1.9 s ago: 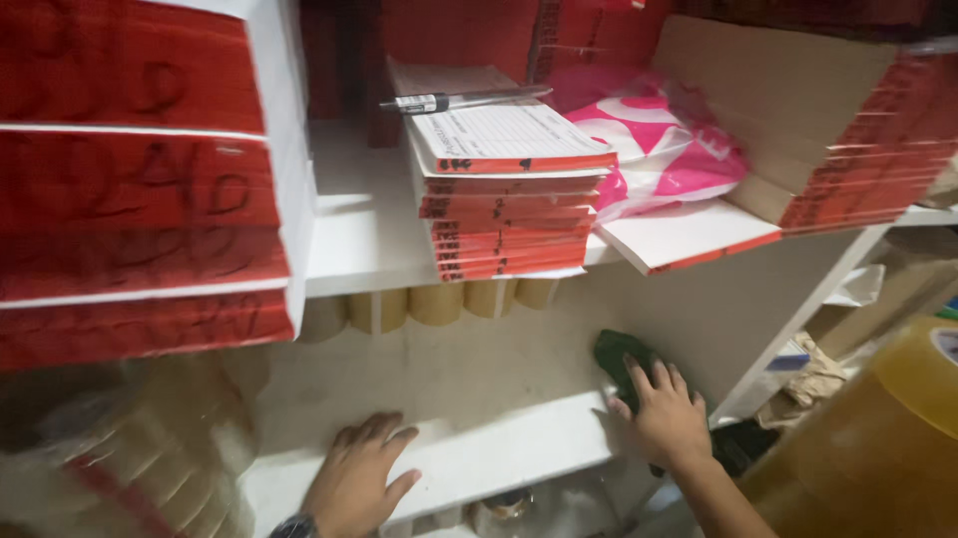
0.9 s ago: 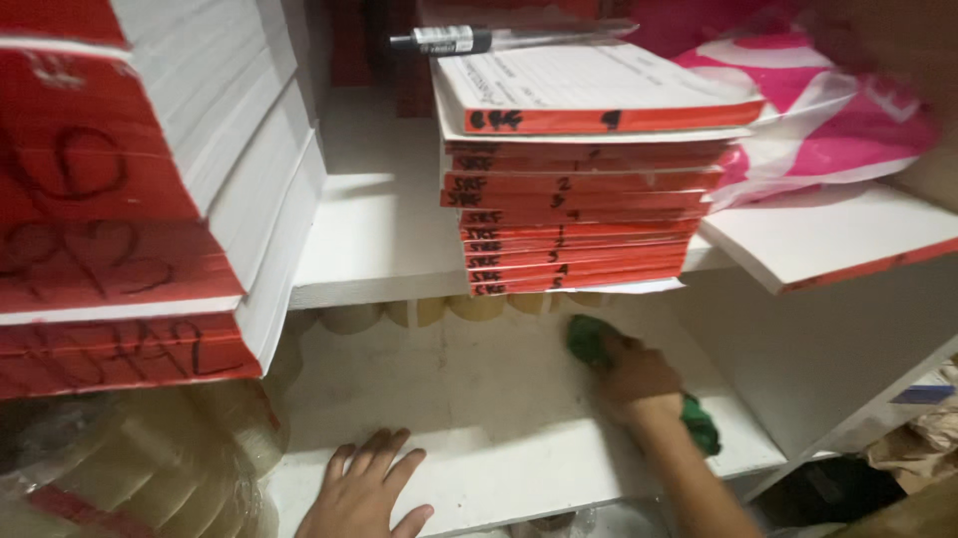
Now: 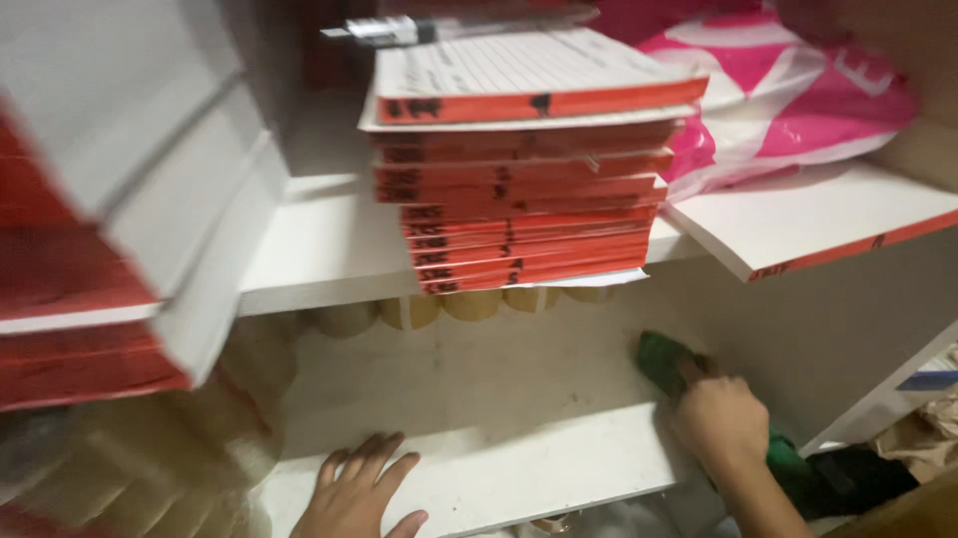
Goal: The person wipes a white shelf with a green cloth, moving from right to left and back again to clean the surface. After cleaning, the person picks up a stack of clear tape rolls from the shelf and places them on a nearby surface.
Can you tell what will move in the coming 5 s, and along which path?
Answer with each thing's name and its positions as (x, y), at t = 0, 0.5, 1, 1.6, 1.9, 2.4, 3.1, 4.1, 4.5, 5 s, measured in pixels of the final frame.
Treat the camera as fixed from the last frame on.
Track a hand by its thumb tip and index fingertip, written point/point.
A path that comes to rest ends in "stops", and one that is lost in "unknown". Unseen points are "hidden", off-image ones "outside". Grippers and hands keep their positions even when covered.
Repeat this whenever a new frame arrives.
green cloth: (681, 377) (624, 338) (533, 370) (547, 449) (624, 362) (491, 367) (453, 475) (325, 376) (330, 403) (373, 465)
left hand: (422, 517)/(413, 457) (420, 523)/(411, 459) (411, 524)/(397, 466) (410, 528)/(400, 470) (408, 528)/(395, 465) (403, 529)/(390, 454) (395, 524)/outside (344, 392)/(328, 366) (367, 382)/(339, 366) (396, 476)/(405, 432)
right hand: (679, 400)/(679, 370) (617, 357)/(611, 316) (532, 391)/(519, 360) (563, 457)/(545, 423) (628, 383)/(635, 346) (484, 385)/(475, 362) (464, 533)/(435, 469) (619, 422)/(633, 394) (609, 421)/(617, 386) (614, 431)/(617, 393)

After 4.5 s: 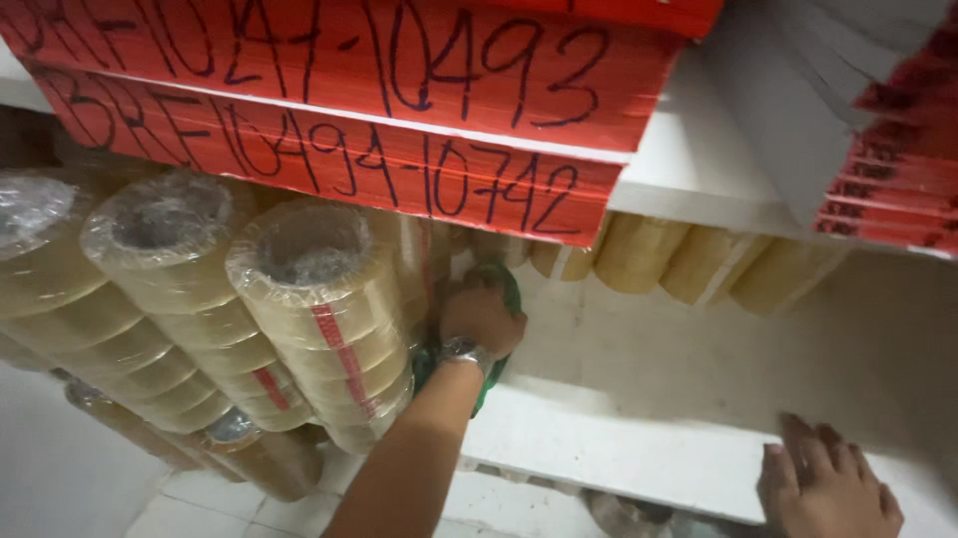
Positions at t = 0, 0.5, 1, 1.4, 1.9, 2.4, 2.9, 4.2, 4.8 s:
green cloth: (482, 321) (514, 389) (515, 406) (490, 335) (499, 336) (540, 431) (515, 367) (512, 370) (528, 409)
left hand: (521, 315)/(496, 291) (534, 408)/(549, 371) (600, 441)/(562, 392) (524, 343)/(526, 322) (531, 339)/(536, 333) (584, 456)/(610, 425) (552, 367)/(569, 349) (552, 379)/(561, 358) (568, 427)/(597, 406)
right hand: (773, 442)/(790, 410) (779, 455)/(788, 417) (781, 454)/(788, 419) (780, 453)/(789, 418) (779, 453)/(786, 418) (778, 461)/(790, 423) (785, 460)/(789, 425) stops

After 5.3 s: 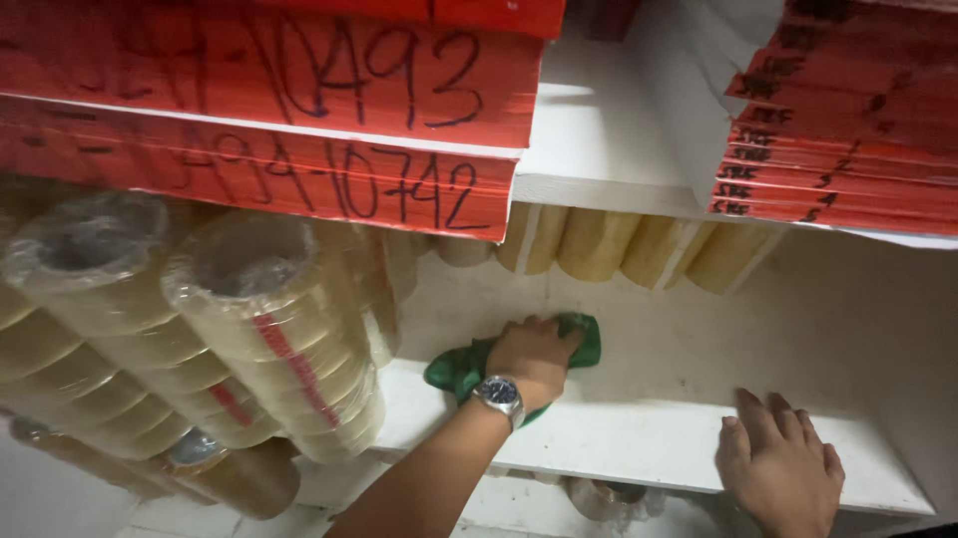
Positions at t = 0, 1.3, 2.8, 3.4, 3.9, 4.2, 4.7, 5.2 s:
green cloth: (512, 359) (511, 376) (531, 351) (537, 334) (534, 375) (534, 404) (535, 406) (558, 368)
left hand: (546, 365)/(574, 340) (553, 383)/(573, 363) (570, 356)/(590, 339) (576, 340)/(590, 327) (581, 388)/(596, 366) (579, 418)/(599, 392) (580, 418)/(600, 394) (599, 377)/(615, 365)

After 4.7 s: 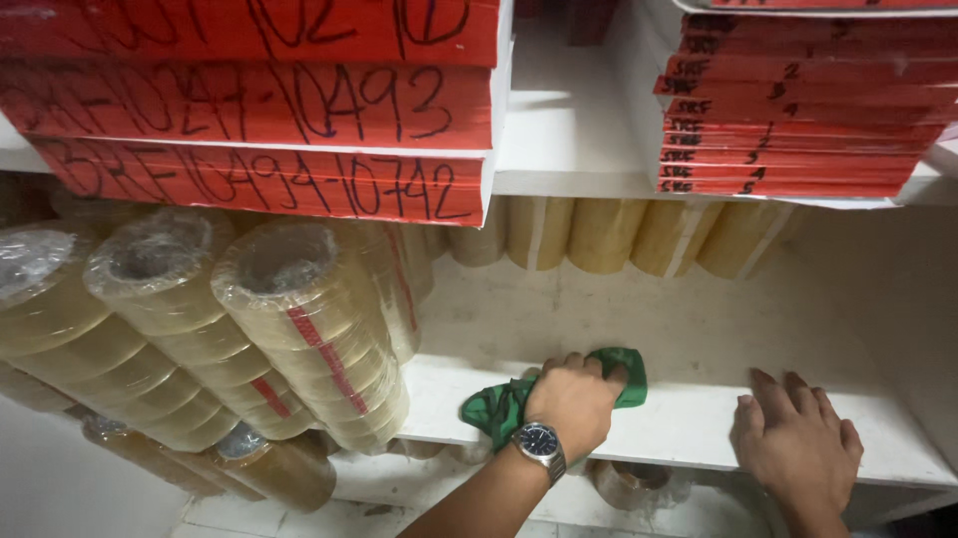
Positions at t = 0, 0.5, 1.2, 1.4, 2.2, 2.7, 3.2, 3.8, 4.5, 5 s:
green cloth: (551, 395) (572, 358) (577, 352) (573, 365) (577, 392) (590, 369) (595, 357) (586, 381) (586, 400) (590, 388)
left hand: (594, 404)/(613, 381) (612, 365)/(628, 353) (614, 352)/(634, 341) (621, 366)/(633, 356) (621, 401)/(639, 380) (631, 378)/(649, 360) (633, 361)/(658, 347) (632, 394)/(653, 374) (632, 409)/(649, 398) (635, 399)/(654, 386)

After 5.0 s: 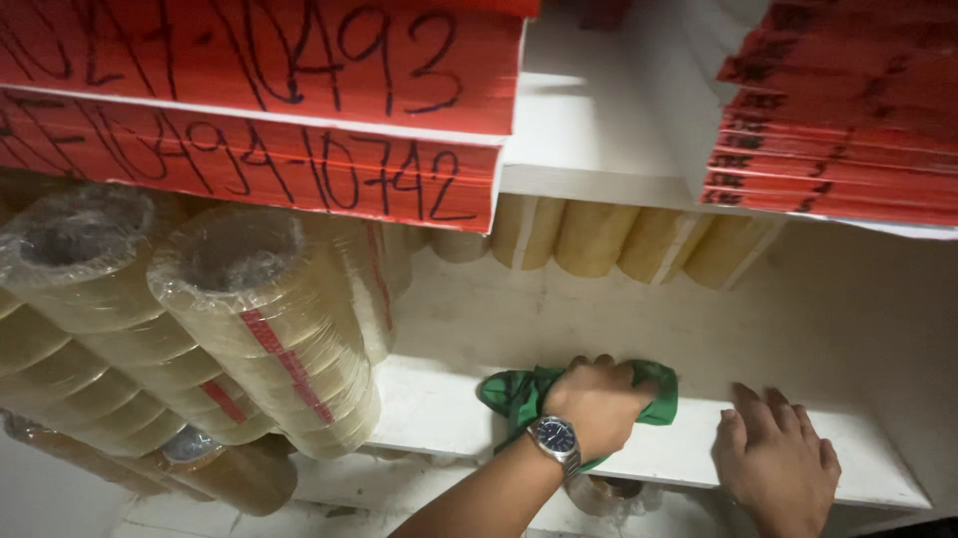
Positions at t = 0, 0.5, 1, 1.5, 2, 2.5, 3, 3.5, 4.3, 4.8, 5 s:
green cloth: (575, 398) (583, 376) (579, 386) (573, 426) (595, 372) (599, 348) (592, 391) (596, 412) (596, 422) (643, 444) (659, 443)
left hand: (621, 411)/(641, 398) (629, 388)/(643, 375) (625, 398)/(642, 386) (621, 446)/(646, 424) (643, 383)/(662, 371) (640, 352)/(657, 338) (640, 405)/(661, 391) (671, 447)/(674, 408) (548, 373)/(553, 373) (511, 393)/(506, 353) (510, 393)/(506, 353)
right hand: (733, 417)/(736, 384) (726, 416)/(736, 381) (734, 415)/(736, 383) (735, 416)/(739, 385) (732, 415)/(739, 382) (736, 413)/(740, 381) (739, 417)/(743, 385) (737, 412)/(741, 383) (580, 378)/(644, 395) (568, 420)/(603, 417) (593, 430)/(604, 378)

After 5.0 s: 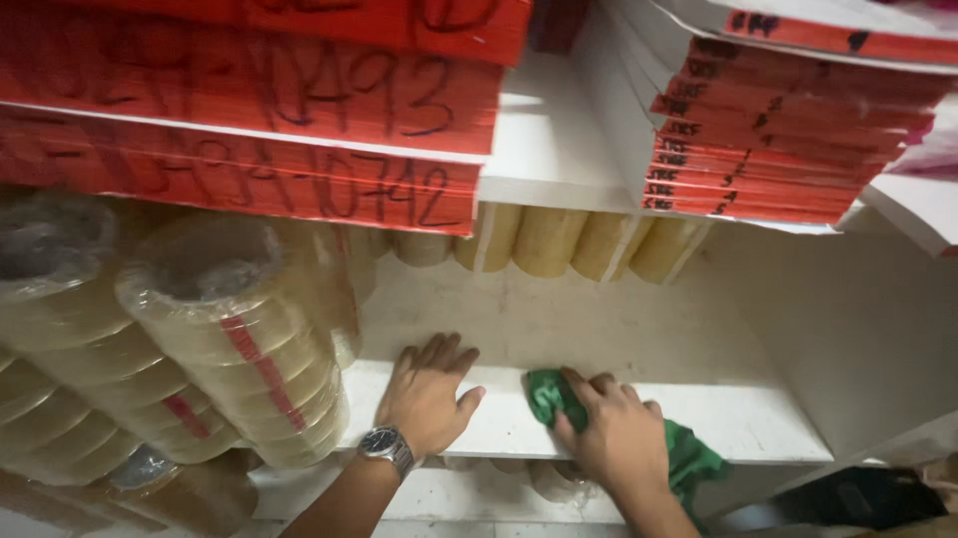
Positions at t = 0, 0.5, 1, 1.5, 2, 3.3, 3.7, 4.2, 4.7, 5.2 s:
green cloth: (617, 427) (645, 374) (645, 402) (640, 447) (668, 404) (694, 443) (722, 410) (740, 378) (726, 418) (727, 421)
right hand: (558, 420)/(566, 372) (592, 346)/(597, 317) (589, 385)/(589, 354) (585, 437)/(586, 398) (609, 384)/(607, 351) (624, 425)/(637, 396) (656, 367)/(677, 361) (675, 348)/(703, 329) (660, 403)/(687, 388) (664, 405)/(687, 386)

